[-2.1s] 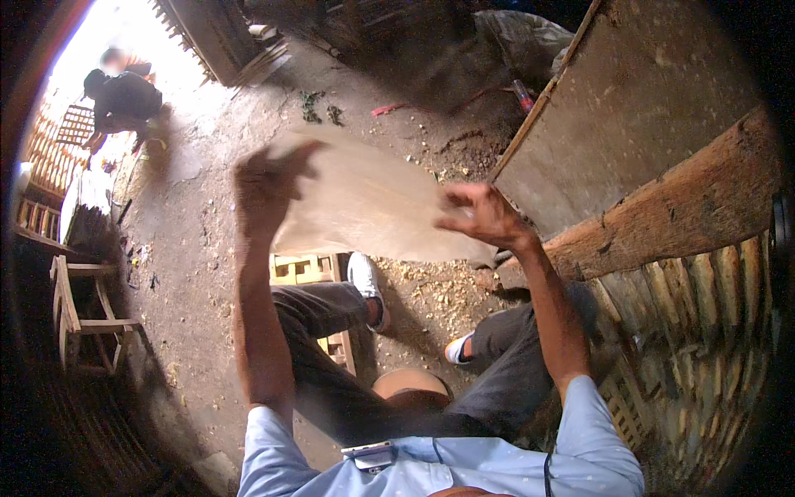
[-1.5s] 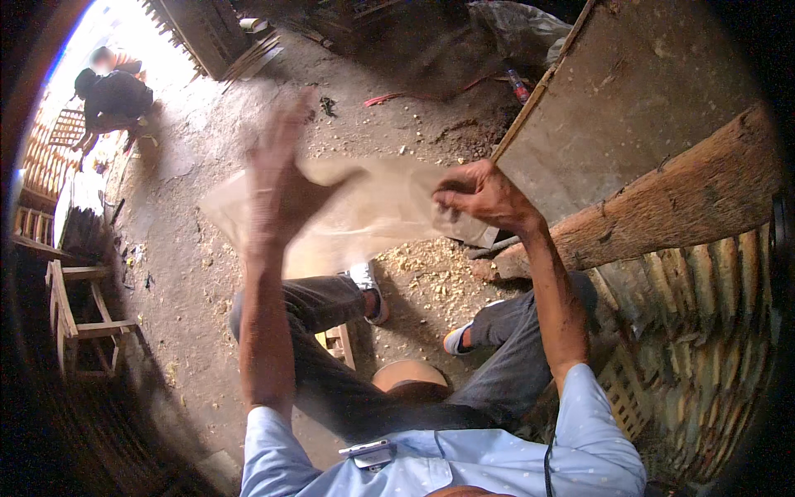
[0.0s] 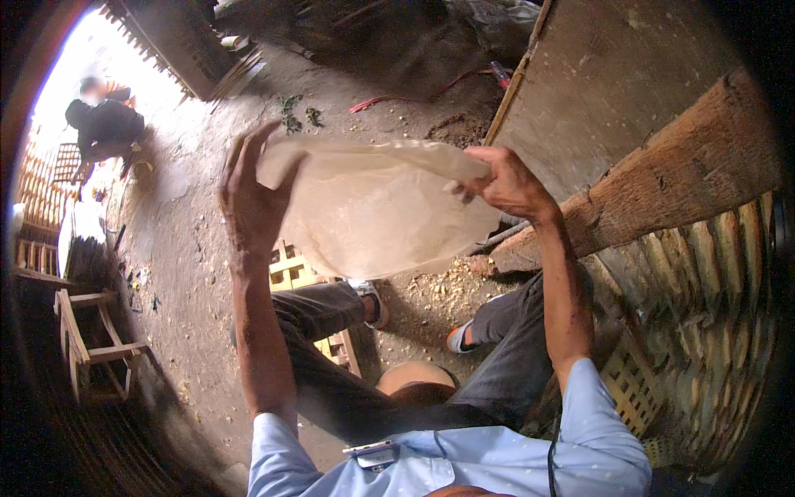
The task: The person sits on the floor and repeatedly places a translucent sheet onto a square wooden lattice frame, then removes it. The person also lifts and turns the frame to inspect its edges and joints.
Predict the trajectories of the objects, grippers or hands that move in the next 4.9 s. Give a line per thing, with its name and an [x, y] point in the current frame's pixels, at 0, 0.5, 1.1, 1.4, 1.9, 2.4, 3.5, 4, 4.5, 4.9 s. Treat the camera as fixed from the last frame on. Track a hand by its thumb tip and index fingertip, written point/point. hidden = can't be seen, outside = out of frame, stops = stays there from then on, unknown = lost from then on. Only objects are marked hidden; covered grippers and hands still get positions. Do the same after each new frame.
translucent plastic sheet: [379, 205] [389, 189] [359, 215] [359, 222] [321, 227] [404, 232] [435, 212] [427, 156] [210, 161] [292, 153]
left hand: [318, 167]/[289, 128] [335, 176]/[334, 187] [321, 172]/[325, 158] [287, 171]/[292, 162] [321, 179]/[258, 123] [375, 179]/[374, 171] [293, 220]/[284, 204] [317, 203]/[306, 204] [167, 284]/[164, 282] [147, 197]/[144, 195]
right hand: [461, 197]/[452, 179] [436, 182]/[436, 181] [404, 216]/[410, 209] [388, 212]/[390, 200] [428, 211]/[416, 202] [422, 192]/[418, 177] [463, 110]/[467, 114] [481, 41]/[483, 63] [376, 251]/[366, 238] [469, 31]/[462, 25]

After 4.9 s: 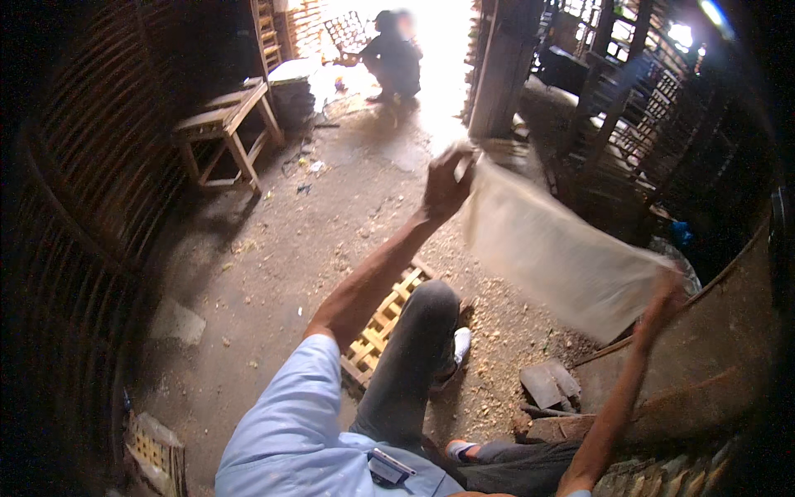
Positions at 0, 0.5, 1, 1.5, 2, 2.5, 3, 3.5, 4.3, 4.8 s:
translucent plastic sheet: [559, 248] [499, 310] [551, 281] [539, 309] [501, 287] [454, 297] [501, 158] [578, 385] outside outside
left hand: [472, 159]/[472, 156] [446, 224]/[446, 227] [539, 245]/[532, 163] [570, 281]/[567, 274] [458, 243]/[453, 239] [381, 260]/[381, 256] [532, 308]/[531, 303] [567, 436]/[570, 432] outside outside
right hand: [665, 276]/[664, 269] [564, 349]/[568, 344] [608, 278]/[602, 274] [582, 302]/[639, 271] [611, 292]/[609, 299] [495, 352]/[491, 353] [497, 317]/[503, 317] [629, 449]/[625, 437] unknown

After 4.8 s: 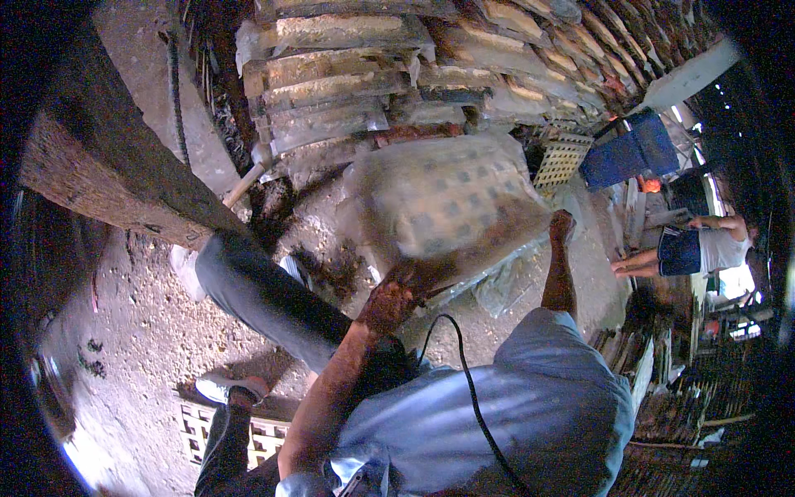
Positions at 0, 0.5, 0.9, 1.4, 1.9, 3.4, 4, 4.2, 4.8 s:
translucent plastic sheet: [441, 205] [439, 207] [381, 239] [381, 239] [381, 239] [381, 239] [381, 239] [381, 239] hidden
woven bamboo lattice frame: [242, 437] [242, 437] [242, 437] [242, 437] [250, 431] [93, 372] [149, 321] [140, 320] [95, 295]
left hand: [413, 295]/[414, 280] [426, 325]/[429, 294] [423, 312]/[415, 295] outside [297, 404]/[287, 416] unknown
right hand: [551, 215]/[553, 214] [524, 199]/[541, 193] [496, 180]/[505, 165] [282, 233]/[257, 222] [200, 303]/[196, 297] [93, 372]/[87, 361] [112, 315]/[135, 310] [101, 310]/[115, 307] [89, 272]/[96, 262]

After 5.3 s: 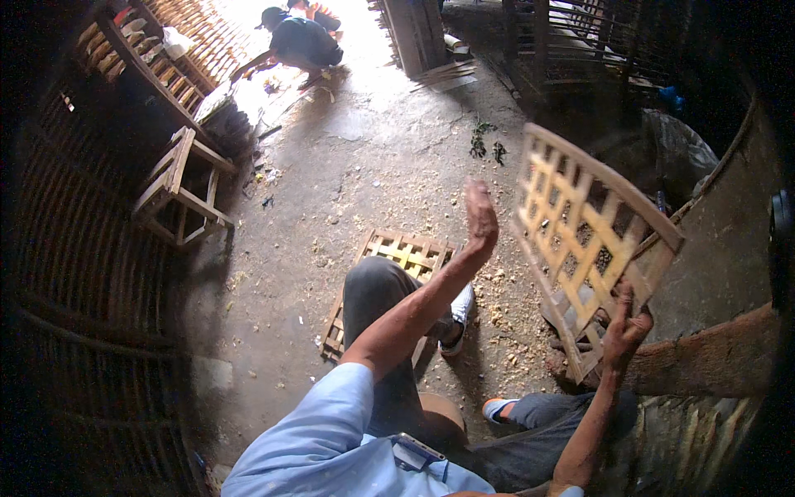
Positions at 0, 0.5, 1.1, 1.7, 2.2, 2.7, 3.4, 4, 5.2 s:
woven bamboo lattice frame: [586, 242] [581, 232] [587, 216] [586, 204] [586, 203] [580, 198] [573, 200] [573, 198] [562, 202]
left hand: [482, 181]/[473, 180] [493, 199]/[486, 185] [532, 256]/[531, 252] [501, 224]/[504, 226] [493, 212]/[501, 215] [484, 212]/[491, 213] [487, 211]/[486, 205] [463, 188]/[470, 197] [451, 179]/[465, 183]
right hand: [622, 289]/[615, 287] [629, 293]/[620, 280] [666, 305]/[657, 293] [667, 306]/[655, 292] [664, 307]/[654, 294] [664, 308]/[655, 295] [668, 319]/[661, 302] [663, 317]/[660, 301] [665, 308]/[657, 297]

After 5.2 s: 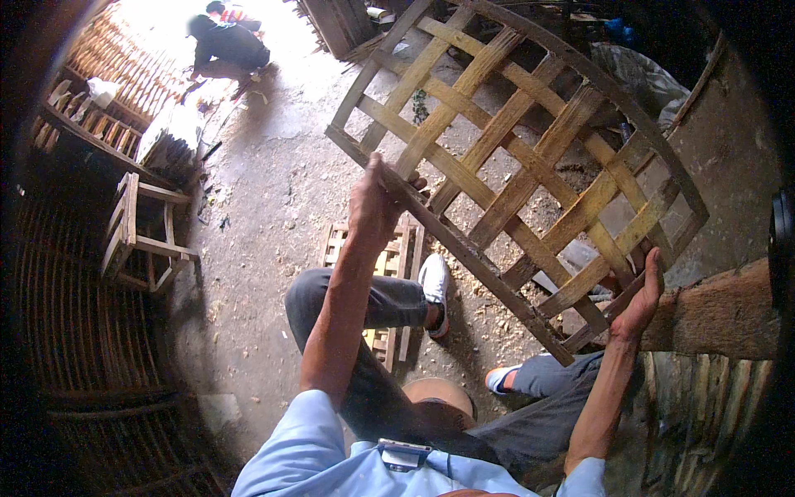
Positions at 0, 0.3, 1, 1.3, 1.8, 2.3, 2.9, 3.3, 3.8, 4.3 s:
woven bamboo lattice frame: [515, 162] [529, 164] [532, 160] [533, 159] [529, 163] [544, 172] stops
left hand: [384, 163]/[402, 162] [429, 191]/[424, 182] [423, 181]/[425, 181] [419, 182]/[423, 181] [405, 172]/[414, 177] [462, 216]/[464, 204] [454, 204]/[460, 204] stops

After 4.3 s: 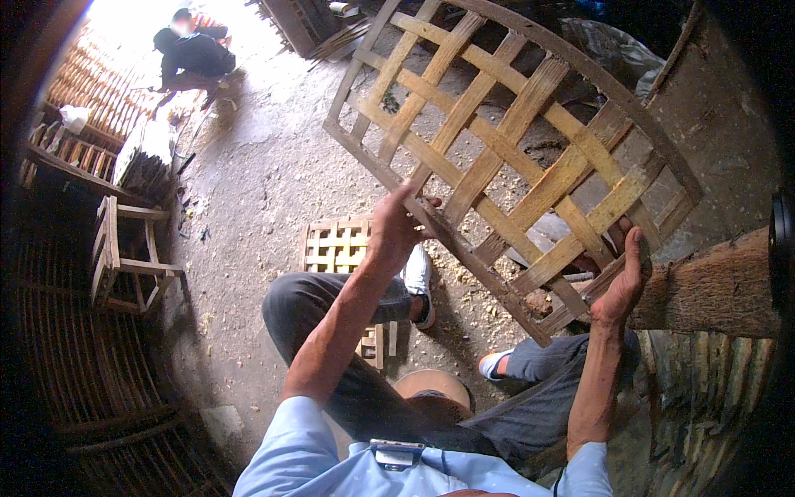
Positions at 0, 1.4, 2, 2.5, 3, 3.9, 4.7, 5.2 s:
woven bamboo lattice frame: [509, 149] [512, 152] [508, 154] [513, 160] [520, 160] [513, 168] [433, 133] [427, 140]
left hand: [415, 195]/[423, 193] [419, 201]/[427, 196] [407, 186]/[421, 191] [439, 217]/[450, 215] [439, 214]/[451, 202] [439, 210]/[458, 222] [398, 188]/[411, 169] [403, 191]/[415, 176]
right hand: [637, 230]/[618, 216] [634, 228]/[616, 215] [632, 228]/[614, 215] [636, 224]/[615, 210] [639, 224]/[619, 211] [624, 223]/[603, 211] [474, 272]/[469, 246] [480, 272]/[488, 229]

